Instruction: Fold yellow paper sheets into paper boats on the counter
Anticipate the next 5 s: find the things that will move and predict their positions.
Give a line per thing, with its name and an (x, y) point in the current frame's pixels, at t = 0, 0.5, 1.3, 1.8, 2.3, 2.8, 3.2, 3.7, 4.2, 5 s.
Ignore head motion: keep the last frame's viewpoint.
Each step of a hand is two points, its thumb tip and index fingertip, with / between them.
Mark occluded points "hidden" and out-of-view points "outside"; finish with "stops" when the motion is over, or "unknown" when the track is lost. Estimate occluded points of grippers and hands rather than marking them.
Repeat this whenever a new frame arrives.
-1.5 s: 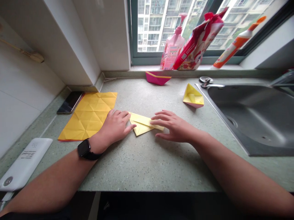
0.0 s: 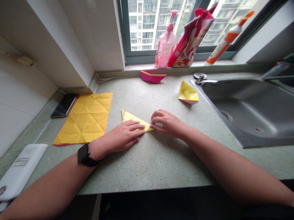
left hand: (139, 138)/(148, 134) (142, 142)/(149, 134) (142, 143)/(150, 133) (143, 143)/(148, 133) (148, 143)/(151, 131) (147, 141)/(148, 134) (145, 141)/(146, 135) (129, 118)/(130, 118) (126, 119)/(128, 116) (125, 122)/(128, 116)
right hand: (150, 126)/(152, 128) (150, 124)/(151, 126) (149, 128)/(149, 123) (154, 128)/(151, 116) (152, 127)/(149, 116) (152, 127)/(149, 117) (153, 127)/(149, 125) (153, 127)/(148, 127) stops

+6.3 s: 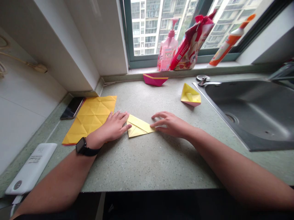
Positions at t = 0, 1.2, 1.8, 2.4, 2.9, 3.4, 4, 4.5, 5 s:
pale yellow folded paper: (139, 126) (141, 127) (146, 132) (147, 132) (147, 126) (145, 117) (148, 115) (140, 122) (143, 123)
left hand: (130, 124)/(129, 115) (137, 134)/(138, 122) (140, 144)/(146, 130) (140, 138)/(148, 127) (139, 134)/(147, 124) (136, 121)/(135, 112) (142, 127)/(139, 126) (146, 132)/(143, 126) (143, 129)/(145, 125)
right hand: (155, 129)/(150, 129) (156, 129)/(149, 126) (151, 131)/(147, 128) (150, 129)/(145, 126) (153, 127)/(146, 122) (153, 123)/(150, 111) (156, 119)/(155, 122) (146, 132)/(144, 127) (151, 129)/(147, 121)

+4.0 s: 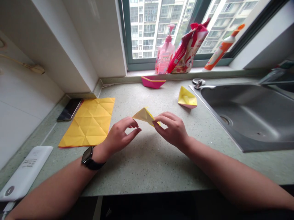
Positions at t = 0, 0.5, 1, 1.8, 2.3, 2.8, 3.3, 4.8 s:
pale yellow folded paper: (146, 117) (138, 124) (142, 125) (146, 125) (147, 123) (147, 122) (149, 125) (147, 116)
left hand: (140, 129)/(137, 128) (144, 134)/(141, 128) (141, 131)/(143, 127) (138, 131)/(135, 137) (136, 126)/(136, 114) (140, 132)/(137, 116) (140, 132)/(140, 119) (138, 125)/(137, 120)
right hand: (154, 121)/(152, 125) (144, 134)/(143, 130) (149, 131)/(145, 124) (152, 123)/(147, 119) (151, 127)/(151, 128) (148, 129)/(150, 118) (146, 129)/(148, 125) (152, 121)/(149, 123)

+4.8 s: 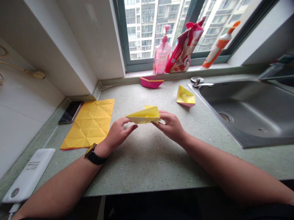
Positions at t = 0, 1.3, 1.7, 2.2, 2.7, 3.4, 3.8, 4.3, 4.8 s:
pale yellow folded paper: (146, 116) (147, 124) (146, 127) (147, 132) stops
left hand: (137, 125)/(136, 120) (142, 134)/(147, 133) (143, 139)/(147, 138) (147, 151)/(152, 142) (147, 163)/(155, 139) (144, 144)/(148, 129) (146, 136)/(145, 122) stops
right hand: (151, 121)/(149, 122) (158, 124)/(145, 117) (156, 125)/(146, 119) (149, 131)/(143, 128) (147, 132)/(141, 125) (148, 139)/(141, 124) (148, 139)/(142, 123) stops

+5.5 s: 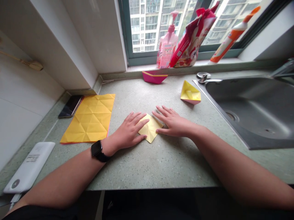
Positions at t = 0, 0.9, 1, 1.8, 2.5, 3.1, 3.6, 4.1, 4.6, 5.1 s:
left hand: (146, 135)/(149, 122) (146, 134)/(150, 134) (146, 134)/(150, 133) (141, 130)/(143, 131) (138, 129)/(134, 132) (139, 127)/(139, 124) (139, 129)/(149, 125) (144, 138)/(150, 127) (146, 137)/(149, 124) (147, 137)/(150, 122)
right hand: (155, 131)/(150, 114) (153, 132)/(148, 131) (153, 130)/(148, 131) (156, 128)/(150, 130) (156, 126)/(161, 129) (154, 124)/(155, 122) (152, 125)/(150, 127) (153, 124)/(149, 126) stops

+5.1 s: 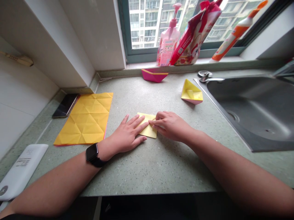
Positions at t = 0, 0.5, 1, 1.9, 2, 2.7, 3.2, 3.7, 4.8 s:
left hand: (146, 138)/(149, 123) (145, 139)/(148, 124) (145, 139)/(148, 122) (134, 135)/(134, 135) (134, 135)/(133, 136) (136, 131)/(140, 129) (137, 131)/(141, 129) (137, 130)/(141, 128) (139, 136)/(142, 129)
right hand: (154, 126)/(149, 126) (159, 121)/(156, 121) (153, 124)/(147, 123) (151, 132)/(144, 127) (151, 132)/(144, 127) (154, 126)/(150, 127) (154, 123)/(146, 117) (150, 132)/(143, 131) (159, 125)/(148, 122)

